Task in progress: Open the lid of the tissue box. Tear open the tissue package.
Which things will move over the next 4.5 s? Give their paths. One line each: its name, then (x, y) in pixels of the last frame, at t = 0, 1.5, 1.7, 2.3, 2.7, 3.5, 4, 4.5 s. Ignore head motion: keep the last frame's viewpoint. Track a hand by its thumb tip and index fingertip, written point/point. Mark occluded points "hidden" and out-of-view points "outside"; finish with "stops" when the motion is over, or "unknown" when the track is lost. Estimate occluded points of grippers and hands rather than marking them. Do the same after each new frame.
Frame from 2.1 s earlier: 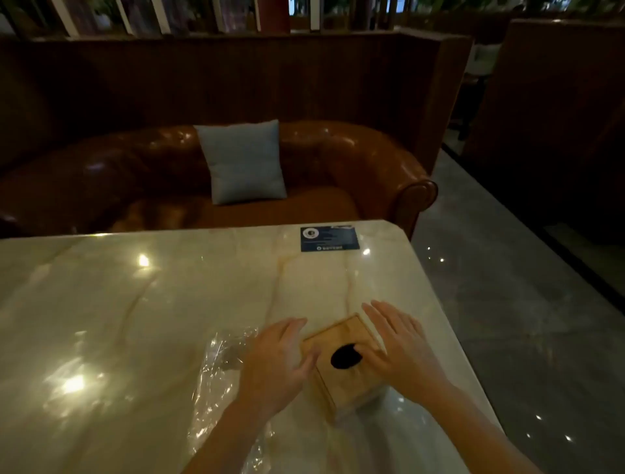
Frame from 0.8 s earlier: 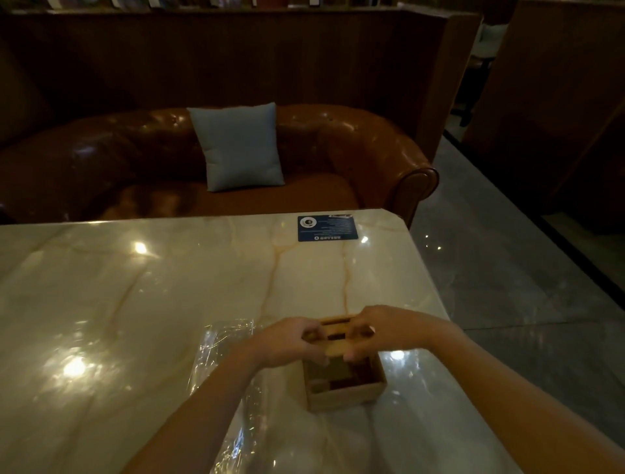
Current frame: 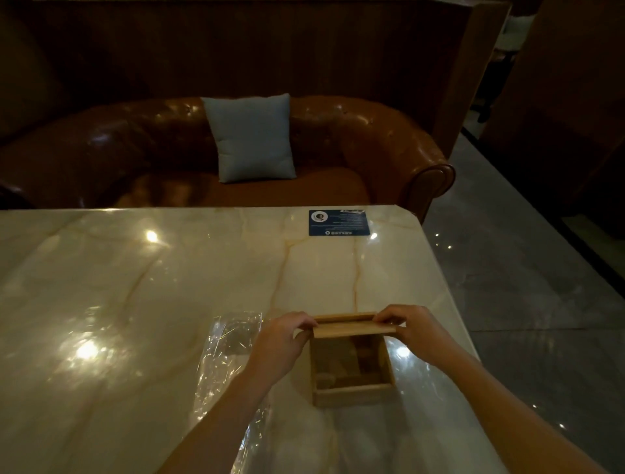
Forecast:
clear plastic wrapper: (229, 383) (229, 383) (231, 409) (228, 399) (190, 415) (173, 423) (169, 419) (144, 429)
stack of white tissues: (225, 376) (225, 376) (219, 397) (209, 396) (152, 403) (125, 416) (109, 412) (74, 443)
left hand: (310, 330)/(318, 323) (248, 354)/(241, 329) (241, 381)/(229, 351) (234, 415)/(229, 391) (156, 416)/(149, 418) (188, 400)/(168, 367) (146, 410)/(135, 381) (58, 454)/(60, 445)
right hand: (380, 324)/(371, 320) (269, 364)/(270, 331) (257, 392)/(256, 372) (260, 423)/(259, 379) (257, 424)/(260, 382) (207, 422)/(213, 384) (217, 441)/(217, 388) (233, 407)/(226, 377)

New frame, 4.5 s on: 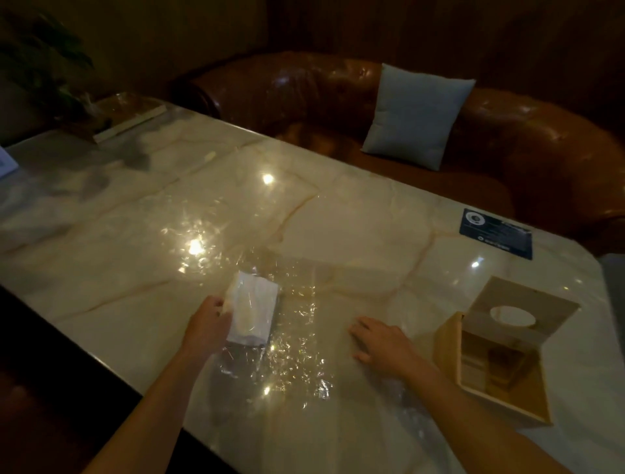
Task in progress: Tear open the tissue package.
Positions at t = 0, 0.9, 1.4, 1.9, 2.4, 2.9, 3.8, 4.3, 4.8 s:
clear plastic wrapper: (288, 327) (311, 336) (323, 344) (335, 336) (343, 336) (344, 342) (346, 318) (358, 297) (343, 355)
stack of white tissues: (251, 309) (282, 352) (343, 389) (343, 391) (346, 391) (341, 389) (346, 330) (357, 297) (341, 353)
left hand: (228, 311)/(227, 305) (290, 399)/(296, 378) (368, 444)/(363, 413) (362, 451)/(360, 413) (353, 398)/(347, 381) (270, 368)/(261, 385) (267, 307)/(271, 315) (273, 269)/(280, 280) (259, 381)/(260, 387)
right hand: (353, 350)/(350, 323) (340, 321)/(347, 303) (345, 311)/(343, 289) (379, 359)/(380, 360) (389, 392)/(418, 391) (400, 410)/(404, 427) (412, 330)/(421, 345) (432, 304)/(442, 323) (398, 428)/(404, 436)

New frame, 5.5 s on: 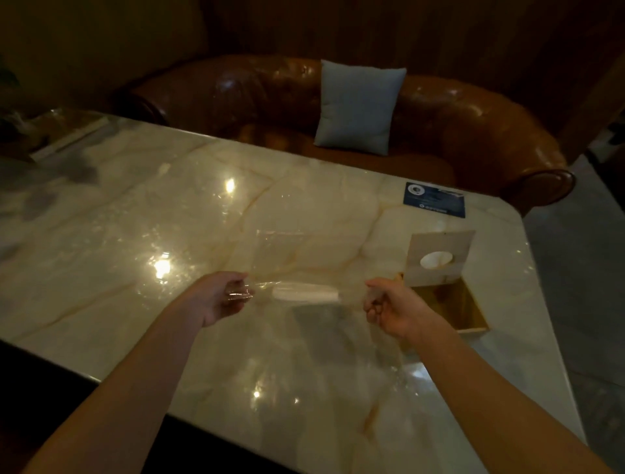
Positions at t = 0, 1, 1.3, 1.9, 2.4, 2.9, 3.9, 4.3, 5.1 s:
clear plastic wrapper: (307, 283) (308, 325) (308, 312) (305, 281) (303, 336) (308, 337) (277, 334) (269, 323) (270, 316)
stack of white tissues: (306, 293) (307, 290) (307, 286) (307, 264) (305, 285) (305, 285) (310, 304) stops
left hand: (249, 276)/(245, 283) (245, 338)/(244, 338) (250, 295)/(254, 302) (241, 263)/(245, 269) (238, 331)/(236, 338) (272, 315)/(258, 307) (254, 324)/(272, 296) (269, 306)/(270, 288) (279, 310)/(282, 291)
right hand: (361, 285)/(368, 291) (358, 346)/(360, 349) (358, 302)/(357, 307) (363, 276)/(365, 283) (356, 351)/(358, 357) (359, 316)/(363, 316) (300, 374)/(308, 360) (338, 295)/(349, 286) (344, 306)/(323, 301)

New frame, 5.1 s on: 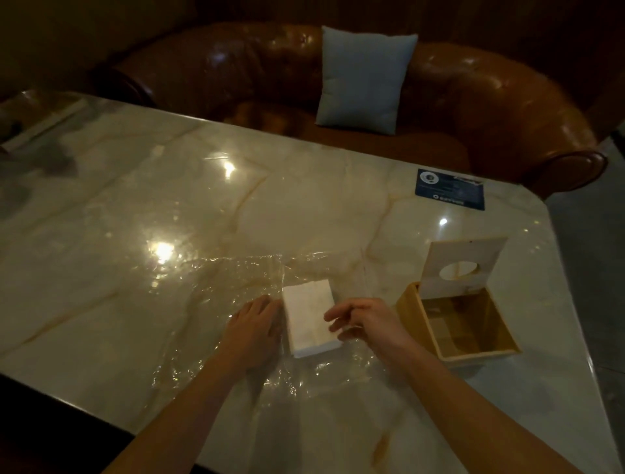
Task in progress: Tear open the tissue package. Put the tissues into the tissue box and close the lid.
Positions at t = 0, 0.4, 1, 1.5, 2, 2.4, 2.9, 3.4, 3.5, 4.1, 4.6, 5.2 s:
clear plastic wrapper: (269, 324) (269, 329) (270, 329) (270, 327) (254, 333) stops
stack of white tissues: (311, 318) (312, 317) (315, 315) (374, 274) (429, 324) (473, 354) (485, 329) (493, 321) (488, 322) (468, 323) (455, 324) (472, 324)
left hand: (278, 322)/(281, 300) (278, 324)/(281, 297) (277, 327)/(280, 299) (282, 321)/(281, 299) (371, 257)/(385, 282) (456, 323)/(439, 320) (451, 308)/(443, 307) (452, 310)/(453, 319) (451, 310)/(453, 322) (436, 310)/(422, 311) (427, 314)/(412, 306) (451, 321)/(443, 299)
right hand: (351, 323)/(327, 319) (312, 310)/(331, 305) (315, 311)/(319, 308) (374, 265)/(383, 255) (428, 315)/(421, 290) (462, 337)/(450, 311) (506, 330)/(499, 321) (505, 309)/(504, 309) (500, 309)/(499, 310) (479, 307)/(477, 304) (476, 311)/(470, 306) (483, 319)/(475, 304)

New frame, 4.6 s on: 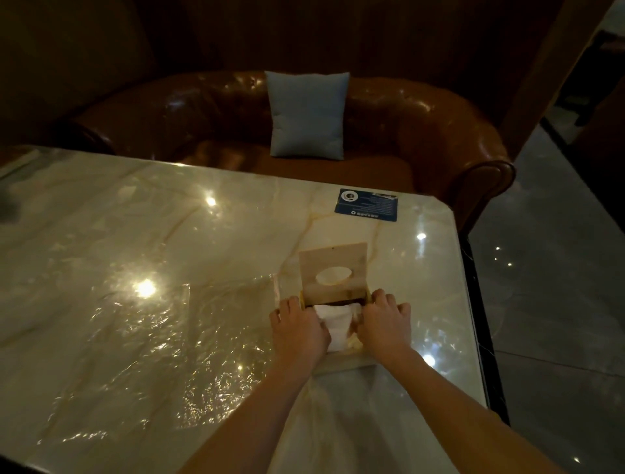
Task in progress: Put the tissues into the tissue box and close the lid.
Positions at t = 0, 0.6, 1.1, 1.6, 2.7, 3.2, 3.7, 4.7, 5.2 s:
left hand: (316, 319)/(308, 314) (329, 323)/(324, 304) (342, 331)/(340, 317) (335, 328)/(324, 329) (314, 284)/(320, 281) (317, 288)/(318, 279) (308, 301)/(317, 294) (331, 327)/(332, 292) (265, 311)/(265, 289)
right hand: (364, 313)/(363, 310) (369, 319)/(366, 307) (353, 332)/(343, 314) (357, 324)/(365, 331) (379, 295)/(373, 293) (377, 290)/(370, 282) (386, 309)/(372, 302) (356, 320)/(363, 289) (351, 297)/(345, 293)

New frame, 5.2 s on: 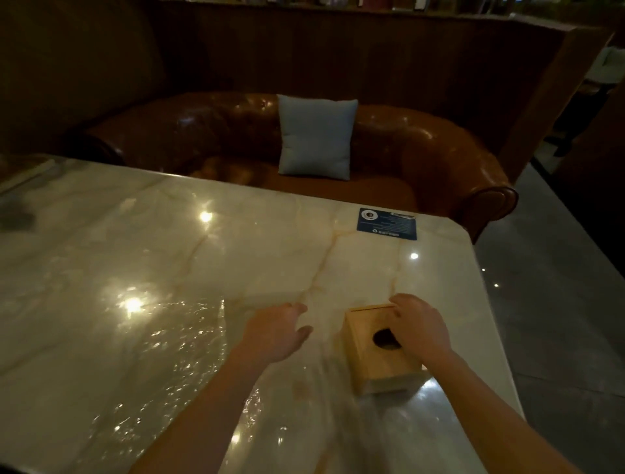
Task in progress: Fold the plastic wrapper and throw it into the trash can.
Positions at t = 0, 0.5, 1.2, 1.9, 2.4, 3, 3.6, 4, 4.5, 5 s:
clear plastic wrapper: (200, 371) (221, 374) (258, 399) (269, 395) (266, 396) (269, 387) (262, 382) (267, 323) (291, 332) (287, 329)
left hand: (311, 324)/(307, 303) (207, 365)/(208, 340) outside/(258, 441) (271, 469)/(270, 431) (195, 357)/(170, 352) (196, 370)/(189, 370) (184, 350)/(191, 355) (182, 328)/(192, 322) (203, 315)/(214, 317) (215, 302)/(220, 279)
right hand: (394, 311)/(386, 307) (267, 369)/(273, 354) (257, 354)/(258, 321) (298, 354)/(319, 340) (308, 363)/(308, 362) (307, 355)/(308, 352) (303, 351)/(304, 350) (320, 321)/(309, 314) (346, 309)/(339, 311) (347, 302)/(354, 265)

